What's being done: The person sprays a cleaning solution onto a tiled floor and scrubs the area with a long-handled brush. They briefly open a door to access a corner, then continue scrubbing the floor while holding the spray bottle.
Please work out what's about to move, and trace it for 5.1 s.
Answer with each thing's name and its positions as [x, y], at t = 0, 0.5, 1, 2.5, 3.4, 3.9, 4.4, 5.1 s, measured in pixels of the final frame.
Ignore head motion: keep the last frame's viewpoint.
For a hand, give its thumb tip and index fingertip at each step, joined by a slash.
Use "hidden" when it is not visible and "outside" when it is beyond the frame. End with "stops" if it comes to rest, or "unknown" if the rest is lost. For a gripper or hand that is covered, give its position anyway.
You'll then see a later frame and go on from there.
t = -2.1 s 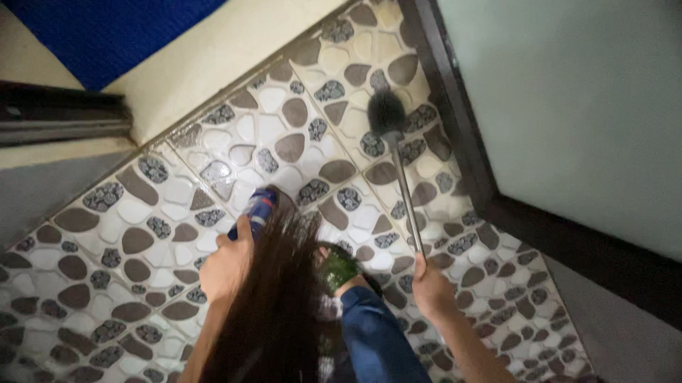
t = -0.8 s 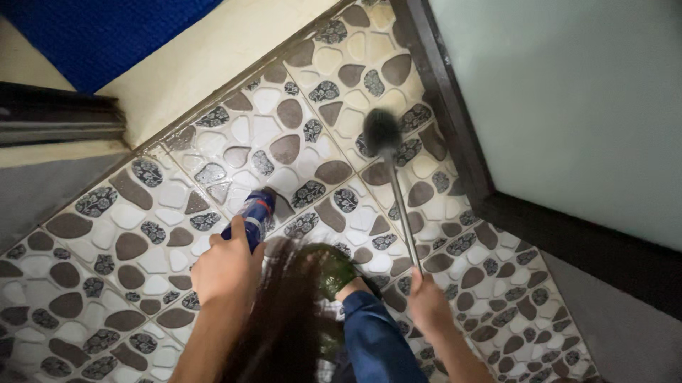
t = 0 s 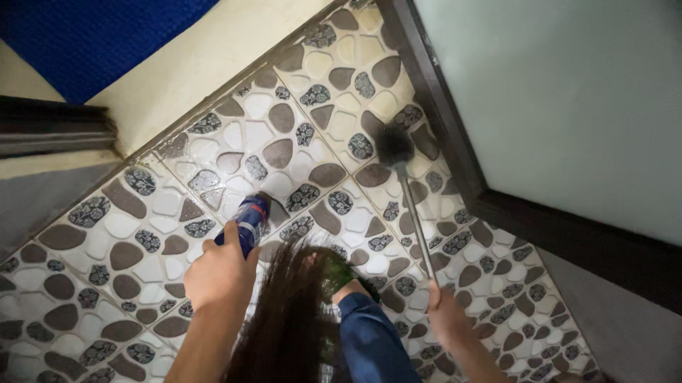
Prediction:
long-handled scrub brush with dark bristles: [410, 202] [403, 130] [436, 215] [418, 131] [415, 135] [381, 133] [372, 154] [364, 166]
right hand: [433, 282]/[432, 307] [409, 200]/[406, 221] [447, 280]/[443, 304] [438, 200]/[441, 220] [432, 205]/[434, 229] [411, 202]/[414, 231] [399, 219]/[403, 245] [396, 232]/[402, 253]

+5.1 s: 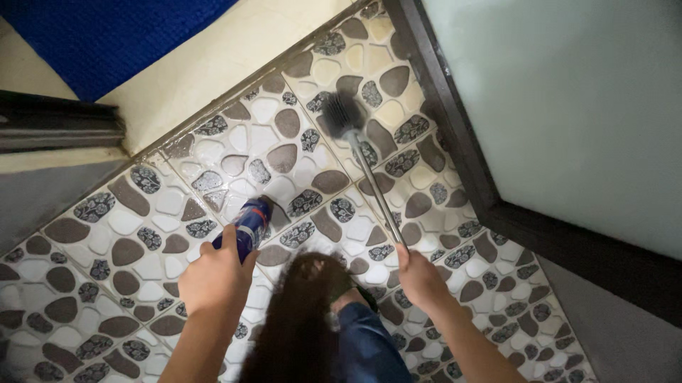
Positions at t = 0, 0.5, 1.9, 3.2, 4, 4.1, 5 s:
long-handled scrub brush with dark bristles: [370, 176] [357, 133] [409, 177] [397, 85] [340, 122] [341, 124] [312, 144]
right hand: [399, 245]/[404, 265] [393, 203]/[397, 227] [433, 245]/[433, 270] [418, 149]/[423, 186] [374, 196]/[386, 196] [377, 196]/[389, 194] [354, 214]/[369, 217]

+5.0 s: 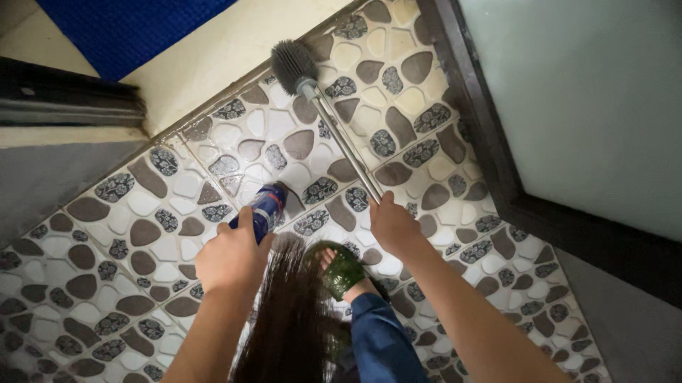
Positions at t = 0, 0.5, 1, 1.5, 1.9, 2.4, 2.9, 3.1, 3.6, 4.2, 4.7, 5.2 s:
long-handled scrub brush with dark bristles: [334, 131] [382, 186] [402, 86] [316, 133] [245, 177] [340, 124] [226, 184] [238, 178] [305, 136] [217, 183] [358, 156] [335, 123]
blue cleaning solution bottle: [263, 212] [258, 208] [255, 210] [254, 211] [258, 212] [254, 210] [252, 212] [251, 208] [245, 212] [251, 212] [256, 207] [258, 207]
right hand: [372, 205]/[387, 209] [427, 256]/[438, 254] [443, 155]/[458, 165] [377, 186]/[393, 183] [309, 196]/[323, 189] [406, 150]/[421, 143] [287, 197]/[308, 191] [302, 189]/[324, 187] [363, 167]/[390, 173] [271, 197]/[296, 193] [409, 203]/[428, 218] [368, 183]/[382, 207]

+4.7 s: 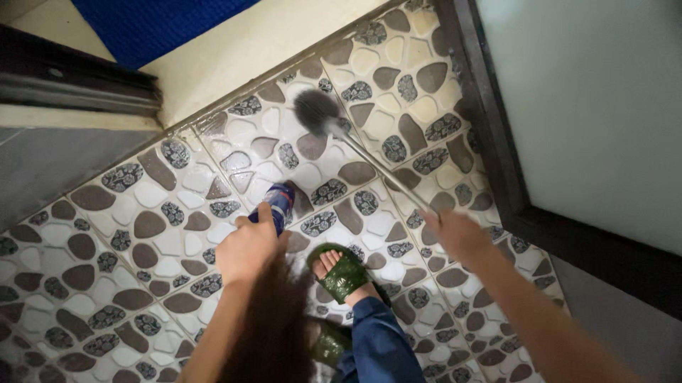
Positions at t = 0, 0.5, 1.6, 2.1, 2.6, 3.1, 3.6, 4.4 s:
long-handled scrub brush with dark bristles: [373, 162] [352, 129] [394, 141] [398, 155] [423, 171] [431, 151] [445, 224] [471, 234]
right hand: [423, 210]/[439, 225] [383, 189]/[394, 213] [409, 210]/[408, 244] [402, 216]/[400, 245] [427, 237]/[423, 275] [426, 213]/[419, 243] [443, 288]/[433, 317] [474, 296]/[465, 331]

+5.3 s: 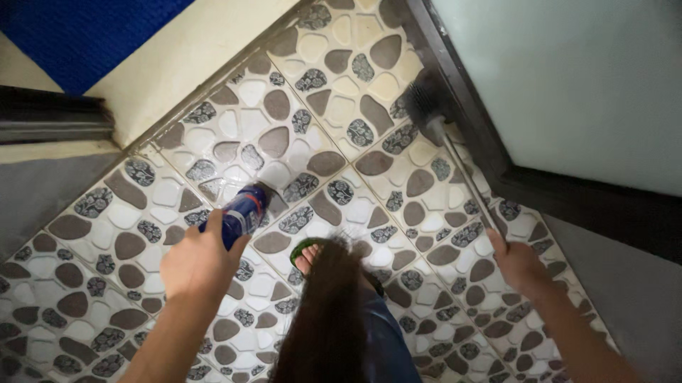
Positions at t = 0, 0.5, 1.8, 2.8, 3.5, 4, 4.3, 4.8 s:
long-handled scrub brush with dark bristles: [460, 167] [437, 134] [437, 147] [455, 176] [415, 93] [461, 165] [445, 129] [439, 125]
blue cleaning solution bottle: [241, 215] [251, 206] [319, 172] [321, 165] [320, 162] [322, 157] [326, 158] [331, 163]
left hand: [247, 240]/[217, 216] [256, 247]/[245, 210] [321, 200]/[309, 169] [322, 198]/[310, 171] [322, 197]/[312, 170] [328, 192]/[316, 164] [330, 196]/[318, 167] [331, 196]/[317, 170]
right hand: [491, 231]/[511, 273] [461, 200]/[467, 229] [465, 212]/[466, 250] [484, 238]/[488, 282] [445, 155]/[447, 189] [488, 229]/[492, 275] [475, 193]/[479, 229] [469, 187]/[474, 224]

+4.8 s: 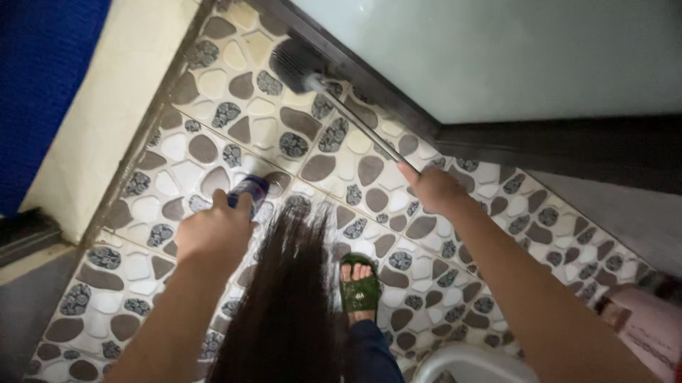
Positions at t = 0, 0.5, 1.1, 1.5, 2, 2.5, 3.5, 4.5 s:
long-handled scrub brush with dark bristles: [353, 117] [412, 166] [340, 112] [412, 161] [344, 107] [367, 118] [297, 75] [412, 169]
right hand: [399, 165]/[424, 196] [453, 219]/[469, 249] [390, 157]/[417, 175] [458, 210]/[478, 236] [389, 152]/[417, 175] [419, 159]/[446, 177] [341, 122]/[370, 138] [456, 226]/[473, 266]

